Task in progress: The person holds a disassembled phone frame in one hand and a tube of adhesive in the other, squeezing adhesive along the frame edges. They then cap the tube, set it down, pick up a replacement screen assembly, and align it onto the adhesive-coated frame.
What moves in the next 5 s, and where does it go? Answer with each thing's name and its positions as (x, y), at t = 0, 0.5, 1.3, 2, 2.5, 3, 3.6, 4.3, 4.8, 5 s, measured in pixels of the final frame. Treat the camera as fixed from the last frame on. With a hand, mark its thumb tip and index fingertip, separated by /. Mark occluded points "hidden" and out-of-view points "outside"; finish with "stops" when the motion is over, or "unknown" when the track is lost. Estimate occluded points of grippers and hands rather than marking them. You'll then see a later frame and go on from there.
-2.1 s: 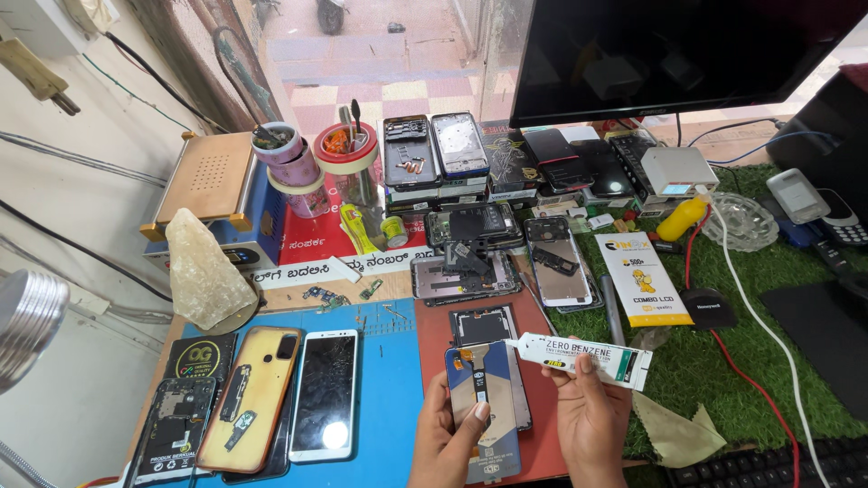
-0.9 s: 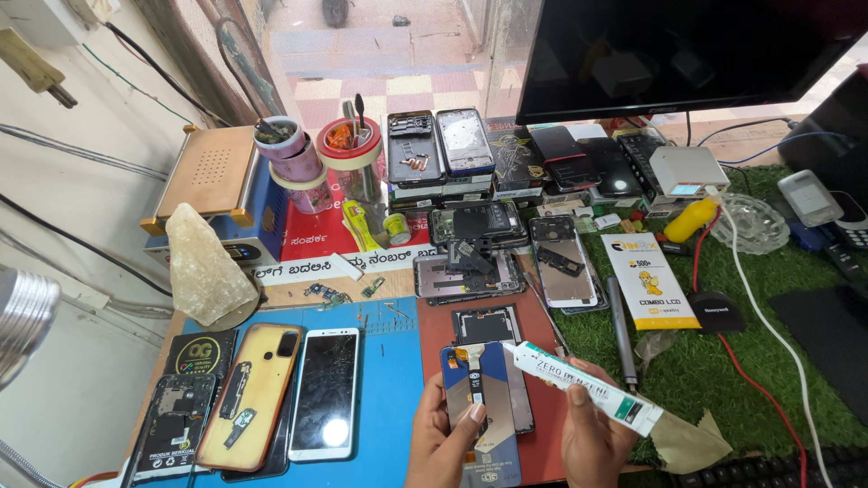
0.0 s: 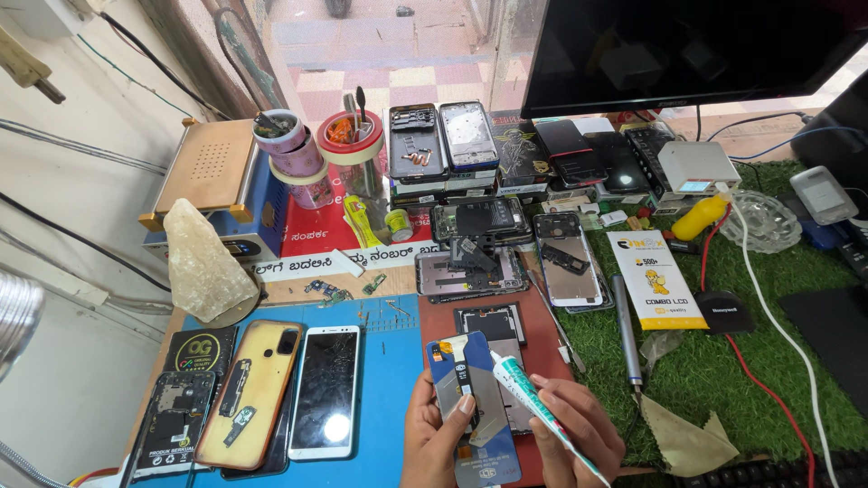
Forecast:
blue replacement phone screen: (473, 411) (474, 407) (473, 403) (469, 400) (472, 393) (470, 387) stops
white and green adhesive tube: (548, 418) (561, 423) (567, 442) (571, 447) (592, 450) (596, 457) (606, 469) (608, 474) (657, 454) (670, 411)
left hand: (471, 397)/(459, 365) (472, 395)/(458, 363) (469, 390)/(455, 361) (465, 385)/(449, 356) (467, 381)/(451, 349) (464, 373)/(450, 344) stops
right hand: (537, 414)/(545, 391) (549, 419)/(555, 395) (560, 437)/(567, 416) (566, 441)/(572, 417) (579, 443)/(582, 421) (583, 451)/(584, 427) (592, 462)/(594, 437) (595, 462)/(595, 443) (655, 454)/(671, 429) (682, 412)/(671, 396)

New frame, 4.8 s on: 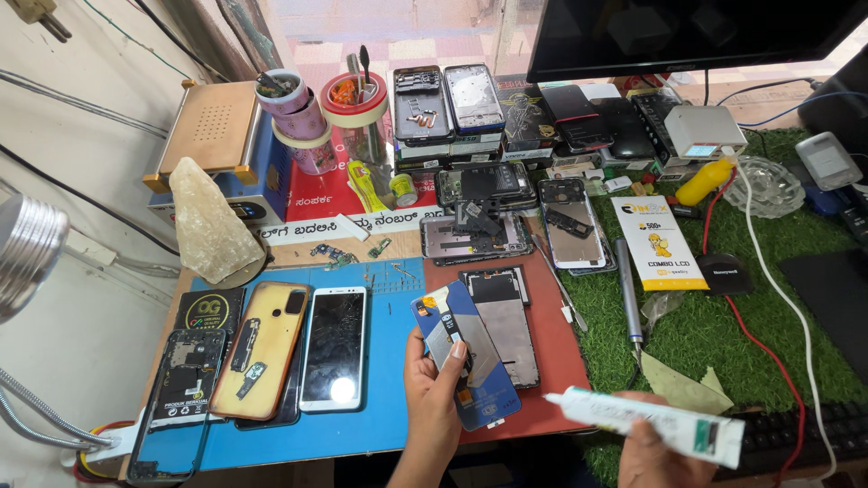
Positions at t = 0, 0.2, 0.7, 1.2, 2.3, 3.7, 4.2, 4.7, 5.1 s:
blue replacement phone screen: (465, 357) (465, 360) (457, 373) (459, 380) (441, 336) stops
white and green adhesive tube: (650, 423) (663, 383) (634, 343) (594, 335) (598, 324) stops
left hand: (460, 343)/(449, 317) (460, 347)/(446, 322) (454, 361)/(441, 335) (454, 367)/(441, 340) (430, 335)/(405, 318) stops
right hand: (648, 424)/(664, 400) (675, 384)/(665, 369) (642, 340)/(645, 318) (587, 336)/(610, 309) (517, 366)/(518, 346) (511, 365)/(516, 356) (513, 371)/(519, 357) (528, 370)/(533, 361) (562, 348)/(559, 341)

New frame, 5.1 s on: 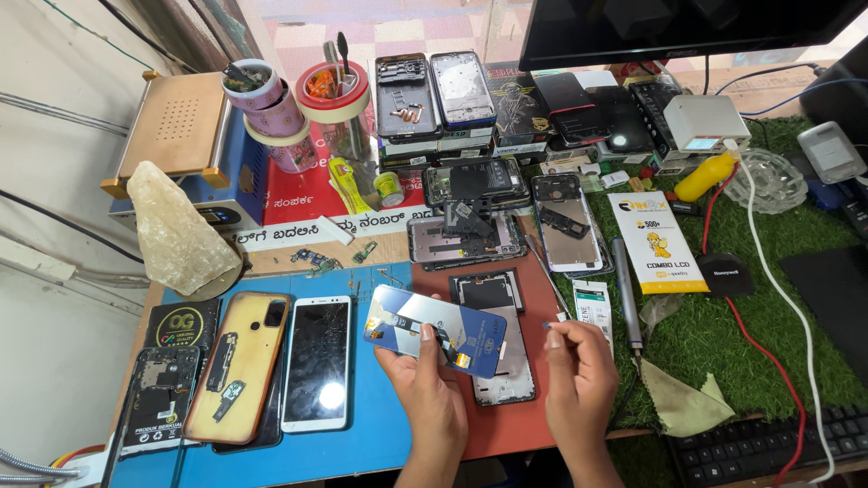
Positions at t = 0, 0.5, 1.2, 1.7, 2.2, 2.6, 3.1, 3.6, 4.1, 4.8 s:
blue replacement phone screen: (435, 332) (436, 332) (436, 335) (442, 335) (445, 333) (447, 330) (448, 330) (449, 332) (453, 332) (453, 358)
left hand: (424, 326)/(398, 311) (425, 328)/(397, 311) (425, 331)/(400, 317) (430, 331)/(401, 311) (435, 332)/(406, 313) (438, 331)/(407, 313) (440, 332)/(412, 314) (440, 333)/(409, 312) (438, 334)/(408, 311) (404, 350)/(439, 321)
right hand: (555, 337)/(552, 330) (572, 336)/(570, 327) (578, 354)/(582, 344) (583, 438)/(592, 334) (484, 386)/(497, 363) (486, 383)/(493, 366) (486, 381)/(492, 371) (492, 380)/(498, 366) (495, 374)/(499, 368) (505, 373)/(512, 364)

